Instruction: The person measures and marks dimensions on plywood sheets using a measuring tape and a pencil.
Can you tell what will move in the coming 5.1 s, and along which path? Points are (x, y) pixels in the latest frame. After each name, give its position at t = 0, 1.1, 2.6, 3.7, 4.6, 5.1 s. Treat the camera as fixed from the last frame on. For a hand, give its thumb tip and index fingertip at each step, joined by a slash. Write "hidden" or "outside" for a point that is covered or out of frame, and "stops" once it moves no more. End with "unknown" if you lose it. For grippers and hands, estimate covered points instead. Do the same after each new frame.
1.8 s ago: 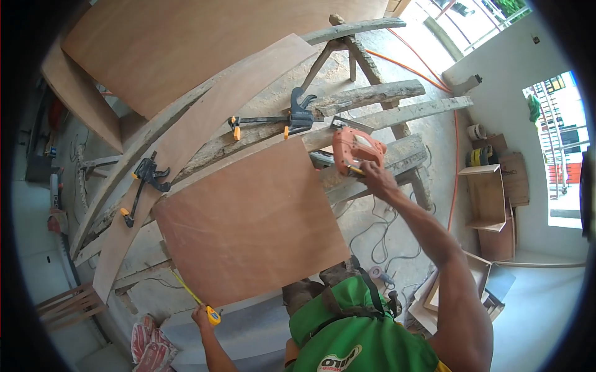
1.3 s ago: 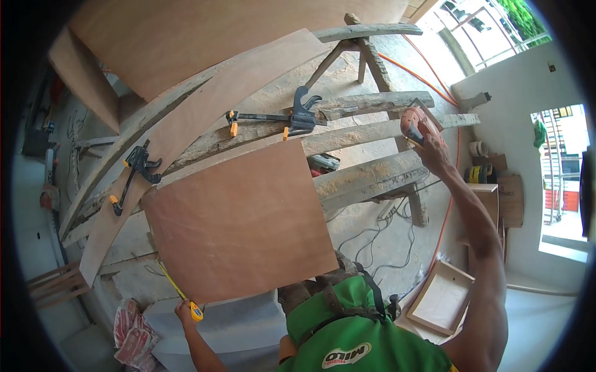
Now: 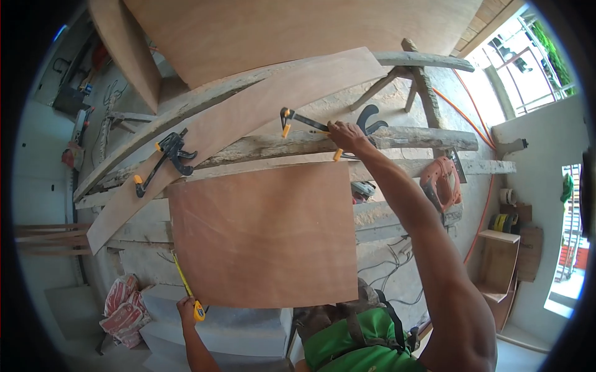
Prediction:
black and orange bar clamp: (340, 131) (404, 176) stops
yellow tape measure: (198, 312) (218, 305) (218, 287) (276, 310) (310, 289) (272, 290)
yellow pencil: (321, 131) (406, 234) (389, 331) (403, 293) (405, 314) (389, 298)
left hand: (192, 297)/(195, 299) (213, 291)/(216, 294) (220, 274)/(219, 278) (286, 300)/(283, 304) (321, 285)/(317, 287) (284, 288)/(279, 290)
right hand: (331, 134)/(332, 128) (394, 239)/(402, 242) (384, 336)/(383, 335) (399, 302)/(398, 301) (398, 316)/(394, 316) (381, 300)/(371, 302)

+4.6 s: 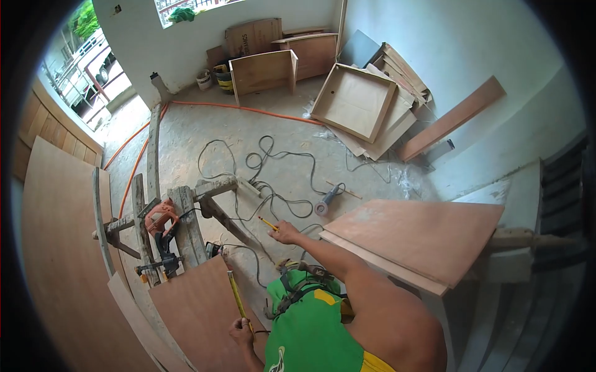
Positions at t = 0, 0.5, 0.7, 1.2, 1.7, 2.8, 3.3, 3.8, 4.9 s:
yellow tape measure: (249, 325) (257, 350) (251, 349) (244, 347) (239, 351) (185, 276) (182, 279) (181, 281) (175, 283)
yellow pencil: (269, 224) (240, 264) (236, 280) (244, 284) (247, 302) (226, 250) (223, 249) stops
left hand: (243, 318)/(247, 320) (253, 342)/(257, 345) (247, 340)/(251, 342) (245, 342)/(245, 342) (241, 346)/(241, 345) (186, 275)/(185, 274) (184, 277)/(180, 279) (182, 277)/(181, 278) (179, 280)/(173, 281)
right hand: (269, 234)/(275, 233) (242, 272)/(250, 276) (236, 288)/(245, 290) (242, 292)/(244, 294) (248, 313)/(253, 312) (222, 257)/(227, 261) stops

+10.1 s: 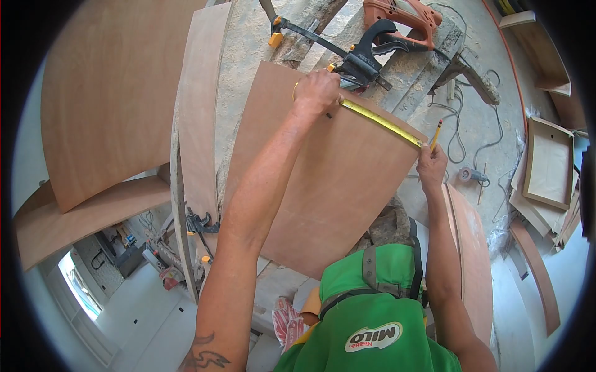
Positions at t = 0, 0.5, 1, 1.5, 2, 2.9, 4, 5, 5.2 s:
rectangular plywood panel: (318, 176) (318, 176) (318, 176) (318, 176) (318, 176) (298, 182) (313, 187) (323, 182) (323, 182)
yellow tape measure: (330, 96) (329, 96) (330, 95) (329, 96) (330, 96) (284, 237) (282, 272) (383, 138) (385, 140)
yellow pencil: (436, 136) (436, 137) (435, 137) (436, 137) (448, 146) (424, 121) (424, 149) (384, 67) (349, 27)
left hand: (340, 98)/(330, 88) (339, 98)/(330, 88) (340, 98)/(330, 89) (341, 98)/(330, 89) (341, 98)/(330, 89) (281, 230)/(283, 235) (276, 263)/(282, 270) (361, 128)/(368, 132) (361, 129)/(367, 133)

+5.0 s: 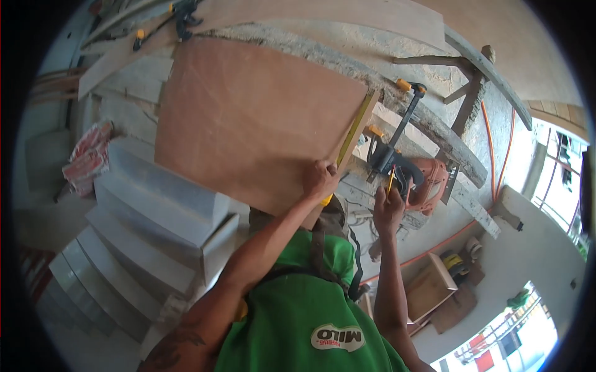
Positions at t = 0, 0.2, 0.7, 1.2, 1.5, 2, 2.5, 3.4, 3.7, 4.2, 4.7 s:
yellow tape measure: (330, 184) (329, 186) (335, 176) stops
yellow pencil: (390, 182) (424, 167) (369, 108) (354, 102) (355, 107) (357, 111) stops
right hand: (381, 187)/(383, 195) (402, 161)/(394, 170) (350, 117)/(355, 115) (344, 126)/(346, 122) (347, 130)/(347, 126) stops

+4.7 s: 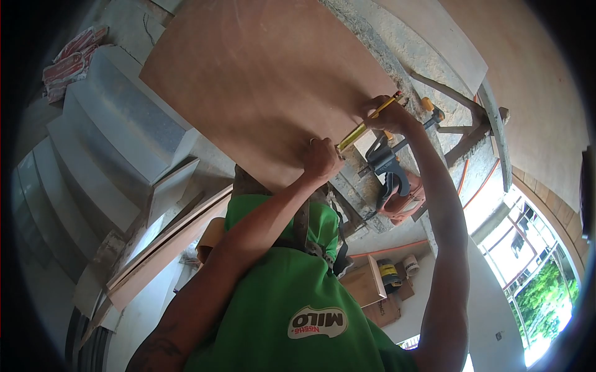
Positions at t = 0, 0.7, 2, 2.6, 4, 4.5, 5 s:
yellow tape measure: (334, 153) (334, 154) (333, 153) (333, 154) (183, 37) (178, 26) (181, 26)
yellow pencil: (382, 107) (382, 107) (382, 107) (383, 108) (358, 47) outside outside
left hand: (335, 153)/(327, 147) (335, 152)/(327, 148) (337, 150)/(326, 149) (335, 152)/(327, 148) (192, 19)/(189, 22) (181, 21)/(177, 28) (184, 24)/(178, 28)
right hand: (370, 125)/(370, 120) (369, 125)/(370, 120) (369, 125)/(368, 120) (369, 124)/(370, 121) (332, 36)/(335, 34) outside outside

